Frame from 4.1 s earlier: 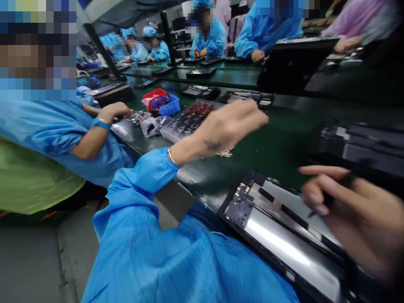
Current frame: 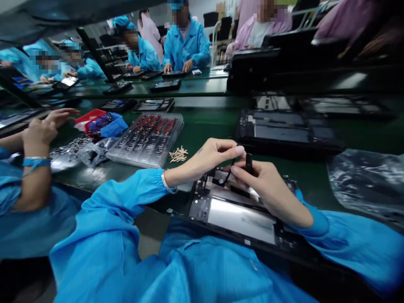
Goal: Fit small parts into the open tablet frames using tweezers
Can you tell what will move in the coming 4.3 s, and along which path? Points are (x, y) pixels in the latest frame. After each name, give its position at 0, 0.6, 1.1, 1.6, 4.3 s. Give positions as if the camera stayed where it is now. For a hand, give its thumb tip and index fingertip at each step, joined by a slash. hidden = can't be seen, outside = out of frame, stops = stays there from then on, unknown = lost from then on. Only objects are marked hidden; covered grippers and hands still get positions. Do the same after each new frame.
black tweezers: (249, 163) (296, 138) (290, 147) (293, 148) (274, 168)
open black tablet frame with silver plate: (275, 103) (275, 103) (267, 97) hidden (297, 118)
thin black flex cable: (230, 167) (264, 136) (259, 143) (258, 149) (231, 187)
left hand: (251, 148)/(240, 163) (243, 114)/(241, 113) (267, 94)/(263, 95) unknown
right hand: (229, 165)/(233, 174) (259, 139)/(263, 145) (259, 146)/(264, 153) (260, 149)/(268, 156) (241, 168)/(249, 174)

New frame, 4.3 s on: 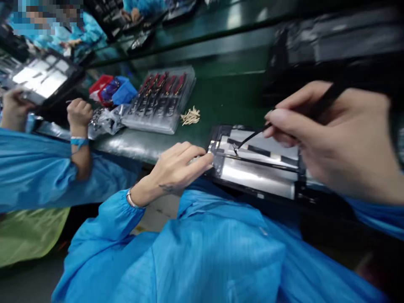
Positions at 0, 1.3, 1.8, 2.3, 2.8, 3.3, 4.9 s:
black tweezers: (323, 103) (330, 134) (326, 137) (324, 136) (329, 135) (327, 133) hidden
thin black flex cable: (251, 137) (280, 133) (280, 137) (281, 138) (283, 138) (286, 137) (291, 127)
left hand: (212, 165)/(212, 159) (239, 125)/(241, 126) (253, 137)/(257, 137) (252, 139)/(258, 143) (254, 139)/(259, 141) (256, 136)/(272, 134) (278, 128)/(275, 135)
right hand: (268, 112)/(279, 119) (305, 135)/(305, 141) (304, 137)/(304, 146) (305, 135)/(302, 145) (302, 137)/(305, 145) (302, 138)/(313, 147) (305, 192)/(243, 176)

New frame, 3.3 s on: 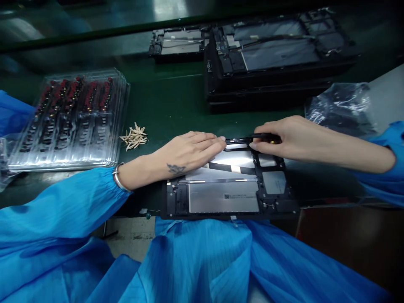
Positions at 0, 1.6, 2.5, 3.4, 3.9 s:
black tweezers: (265, 137) hidden hidden (354, 161) hidden
open black tablet frame with silver plate: (229, 179) (227, 181) hidden (279, 146) hidden
left hand: (212, 153)/(225, 145) (228, 139)/(227, 144) (249, 109)/(235, 116) (226, 112)/(204, 142) (225, 109)/(207, 106)
right hand: (249, 145)/(258, 150) (280, 265)/(210, 219) unknown

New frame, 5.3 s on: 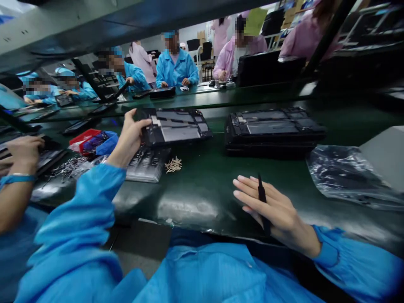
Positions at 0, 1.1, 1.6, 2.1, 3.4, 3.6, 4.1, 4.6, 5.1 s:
black tweezers: (263, 205) (351, 141) outside outside outside outside (403, 201) outside hidden
open black tablet frame with silver plate: (175, 126) (164, 122) stops
open black tablet frame with silver plate: (275, 123) (276, 119) (257, 159) (237, 202) (231, 205) (230, 206) (226, 206) (253, 204) (253, 205)
left hand: (153, 122)/(143, 109) (240, 103)/(238, 113) unknown
right hand: (250, 204)/(236, 191) (321, 135)/(328, 126) outside outside (377, 195)/(371, 195) (374, 194)/(368, 193) (365, 192)/(356, 189) outside unknown

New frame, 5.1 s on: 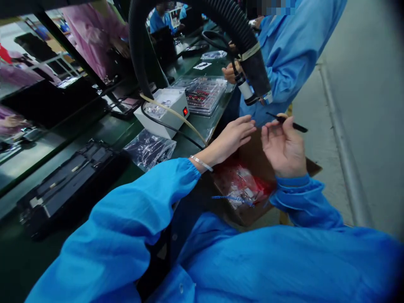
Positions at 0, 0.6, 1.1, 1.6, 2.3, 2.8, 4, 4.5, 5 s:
black tweezers: (287, 123) (183, 154) (64, 226) (68, 232) (66, 234) (69, 232) hidden hidden outside
open black tablet frame with silver plate: (97, 274) (97, 275) (105, 285) stops
left hand: (250, 125)/(252, 114) (70, 253)/(78, 239) (68, 292)/(81, 272) (67, 296)/(78, 281) (65, 297)/(78, 281) (65, 297)/(77, 282) outside outside outside
right hand: (284, 119)/(273, 121) (185, 151)/(183, 151) (58, 246)/(70, 240) (61, 255)/(79, 244) (62, 258)/(78, 248) (65, 251)/(78, 244) unknown

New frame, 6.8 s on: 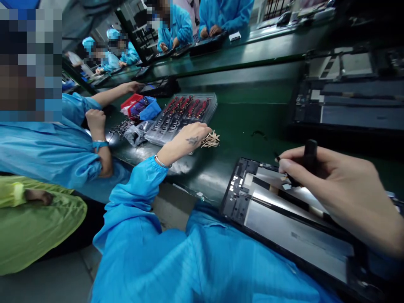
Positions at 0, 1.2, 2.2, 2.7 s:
black tweezers: (309, 158) (369, 135) outside hidden
thin black flex cable: (280, 162) (313, 134) (322, 144) hidden
left hand: (200, 134)/(210, 134) (307, 154)/(287, 161) (315, 129)/(302, 136) (199, 200)/(203, 198)
right hand: (283, 161)/(279, 164) (315, 137)/(313, 138) (321, 152)/(316, 154) unknown

